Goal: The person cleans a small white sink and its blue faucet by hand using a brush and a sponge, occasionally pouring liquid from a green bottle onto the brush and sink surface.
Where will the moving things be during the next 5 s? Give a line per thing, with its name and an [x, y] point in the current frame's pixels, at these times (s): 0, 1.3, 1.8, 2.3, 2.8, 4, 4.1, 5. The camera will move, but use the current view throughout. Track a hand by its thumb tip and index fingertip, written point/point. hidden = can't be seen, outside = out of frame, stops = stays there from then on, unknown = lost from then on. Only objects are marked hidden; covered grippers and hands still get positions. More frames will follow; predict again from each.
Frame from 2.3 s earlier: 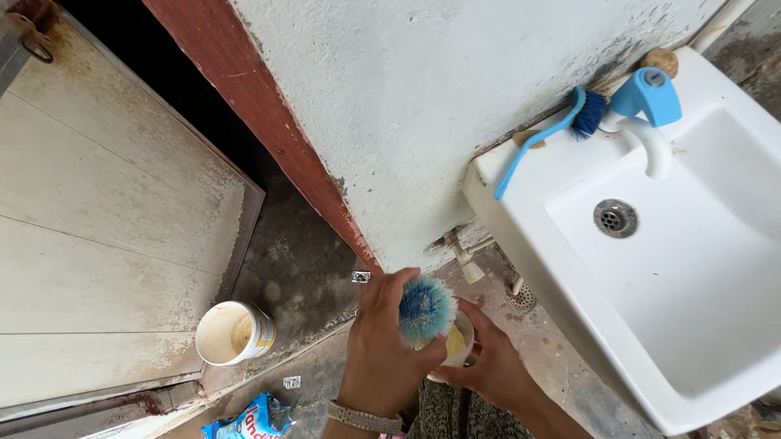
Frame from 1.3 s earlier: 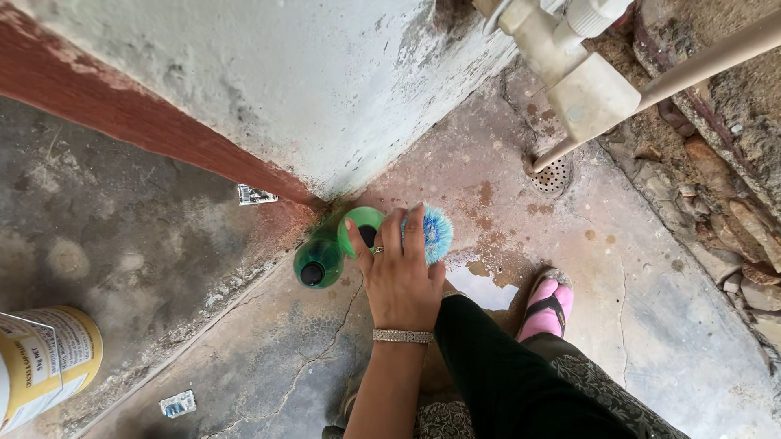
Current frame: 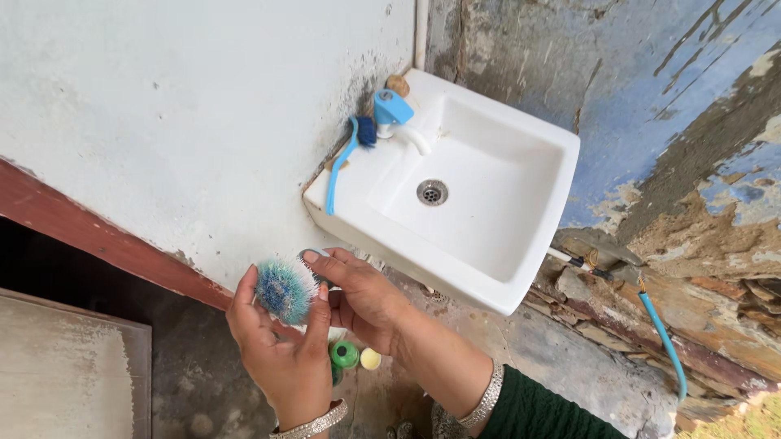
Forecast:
round palm scrub brush: [290, 288] [475, 142] [462, 164] [432, 216] hidden hidden [444, 251] [433, 236]
left hand: [323, 293]/[255, 271] [437, 208]/[431, 198] [423, 206]/[429, 192] [421, 206]/[424, 186] [412, 200]/[417, 175] [414, 184]/[417, 167] [415, 186]/[417, 172] [417, 191]/[417, 184]
right hand: [314, 253]/[303, 266] [469, 167]/[454, 143] [460, 178]/[452, 154] [435, 228]/[424, 206] [423, 246]/[410, 222] [421, 247]/[413, 234] [459, 262]/[438, 250] [446, 250]/[432, 232]

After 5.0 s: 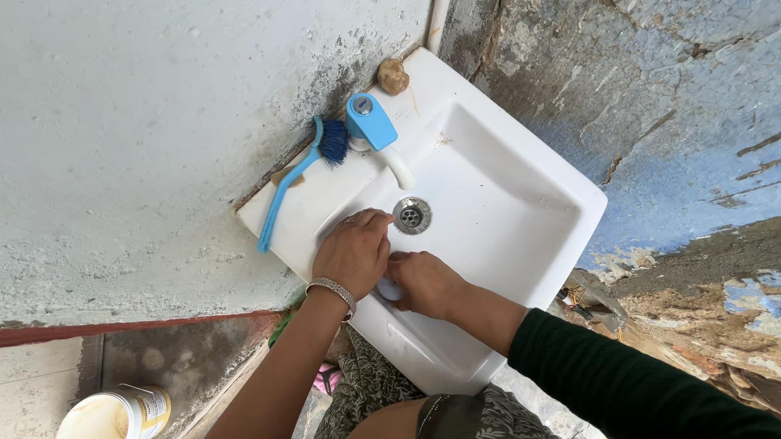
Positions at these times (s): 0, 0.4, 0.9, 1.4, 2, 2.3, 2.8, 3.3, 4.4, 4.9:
round palm scrub brush: [389, 287] [400, 299] [479, 239] [437, 266] [420, 247] [396, 261] hidden hidden [406, 178] [448, 123]
left hand: [383, 236]/[388, 220] [385, 234]/[391, 218] [382, 235]/[386, 219] [382, 238]/[379, 236] [378, 240]/[376, 235] [378, 237]/[377, 232] [376, 238]/[381, 218] [368, 231]/[381, 199] [377, 232]/[376, 188] [375, 188]/[385, 154]
right hand: [398, 309]/[390, 280] [411, 322]/[391, 286] [485, 257]/[472, 221] [435, 282]/[434, 244] [419, 267]/[417, 231] [392, 283]/[389, 242] [378, 282]/[373, 254] [369, 258]/[364, 229] [391, 199]/[395, 147] [434, 126]/[462, 88]

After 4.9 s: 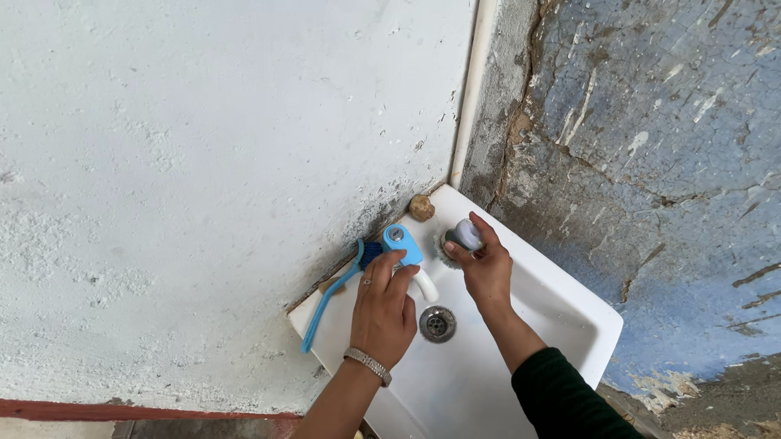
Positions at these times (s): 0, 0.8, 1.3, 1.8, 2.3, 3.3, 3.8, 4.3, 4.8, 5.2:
round palm scrub brush: [460, 241] [444, 237] [455, 207] [424, 235] [412, 246] [414, 266] [458, 228] [431, 224] [398, 258] [408, 269]
round brown lump: [420, 207] hidden hidden [411, 222] [409, 217] [413, 229] [413, 228] [411, 228] [410, 227] [414, 233]
left hand: [401, 299]/[409, 270] [427, 253]/[416, 239] [417, 257]/[416, 244] [419, 233]/[416, 217] [417, 226]/[415, 209] [425, 224]/[421, 209] [425, 224]/[421, 212] [420, 221]/[418, 209] [423, 220]/[420, 207] [424, 226]/[422, 211]
right hand: [448, 245]/[469, 214] [440, 260]/[438, 220] [444, 224]/[453, 191] [412, 247]/[418, 224] [409, 256]/[411, 230] [422, 276]/[420, 245] [447, 244]/[452, 214] [420, 238]/[422, 210] [401, 269]/[410, 250] [414, 283]/[412, 256]

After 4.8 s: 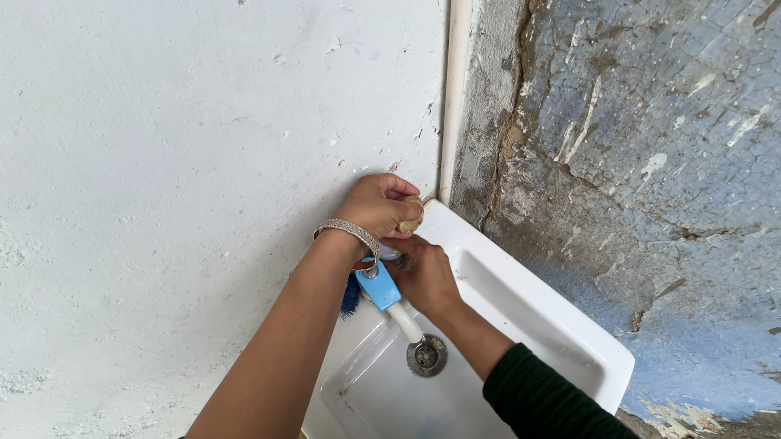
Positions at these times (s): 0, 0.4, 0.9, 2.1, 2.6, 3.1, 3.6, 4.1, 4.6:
round palm scrub brush: [392, 252] [403, 264] [484, 207] [462, 251] [445, 198] [499, 223] [549, 245] [550, 272] [528, 254]
round brown lump: [409, 215] [412, 222] hidden hidden [392, 237] stops
left hand: [422, 208]/[419, 195] [423, 217]/[420, 201] [392, 229]/[401, 225] [439, 264]/[437, 241] [433, 258]/[422, 228] [429, 256]/[422, 234] [439, 258]/[440, 241] [445, 280]/[449, 237] [449, 299]/[446, 257]
right hand: [395, 264]/[404, 244] [409, 279]/[408, 249] [467, 229]/[475, 203] [468, 278]/[452, 270] [433, 215]/[439, 178] [484, 238]/[495, 202] [521, 253]/[540, 219] [531, 283]/[553, 253] [509, 267]/[528, 235]

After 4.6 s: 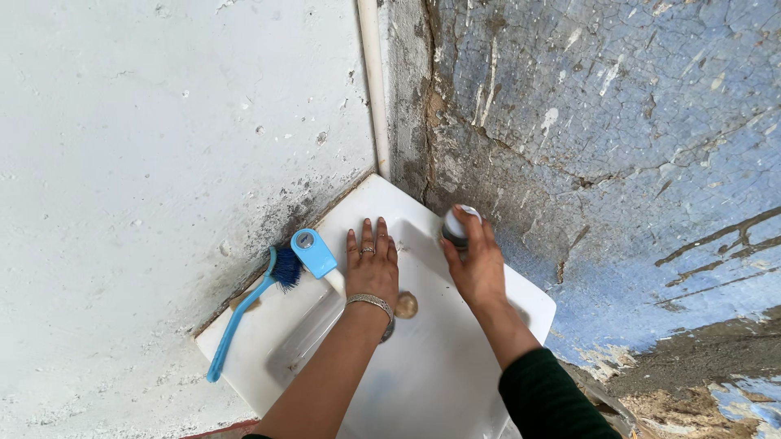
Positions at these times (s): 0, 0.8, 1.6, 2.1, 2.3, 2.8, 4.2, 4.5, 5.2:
round palm scrub brush: [460, 227] [395, 233] [408, 256] [358, 287] [411, 239] [410, 276] [425, 247] [420, 222] hidden
blue long-handled brush: [254, 295] [254, 295] [254, 295] [254, 295] [254, 295] [253, 274] [338, 174] [345, 193] [341, 186]
left hand: [393, 279]/[387, 238] [406, 343]/[391, 311] [377, 322]/[369, 294] [335, 341]/[334, 319] [329, 334]/[334, 314] [256, 291]/[253, 276] [358, 199]/[355, 189] [376, 233]/[349, 210] [373, 237]/[358, 216]
right hand: [444, 242]/[458, 208] [403, 272]/[379, 244] [404, 255]/[430, 255] [360, 306]/[366, 278] [389, 256]/[412, 242] [393, 278]/[419, 267] [411, 246]/[434, 225] [407, 236]/[428, 200] [398, 265]/[383, 244]

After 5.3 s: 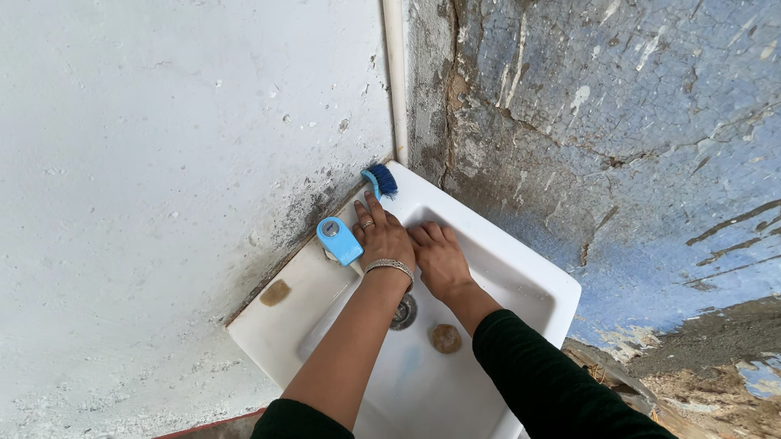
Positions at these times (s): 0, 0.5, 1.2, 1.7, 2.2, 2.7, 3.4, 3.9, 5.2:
round palm scrub brush: hidden hidden [312, 259] [279, 254] [273, 245] [245, 186] [276, 222] [294, 242] [265, 219]
flat tan soap sliver: [276, 291] [276, 291] hidden hidden hidden hidden hidden [260, 253] hidden
left hand: [395, 236]/[377, 209] [358, 271]/[370, 243] [270, 275]/[263, 246] [262, 270]/[244, 231] [261, 273]/[243, 236] [280, 270]/[244, 229] [237, 263]/[218, 237] [242, 269]/[232, 234] [230, 265]/[227, 238]
right hand: [430, 264]/[410, 242] [359, 314]/[358, 284] [328, 286]/[300, 228] [285, 277]/[262, 230] [281, 280]/[252, 233] [256, 216]/[258, 174] [271, 262]/[266, 240] [287, 275]/[304, 236] [259, 259]/[237, 207]

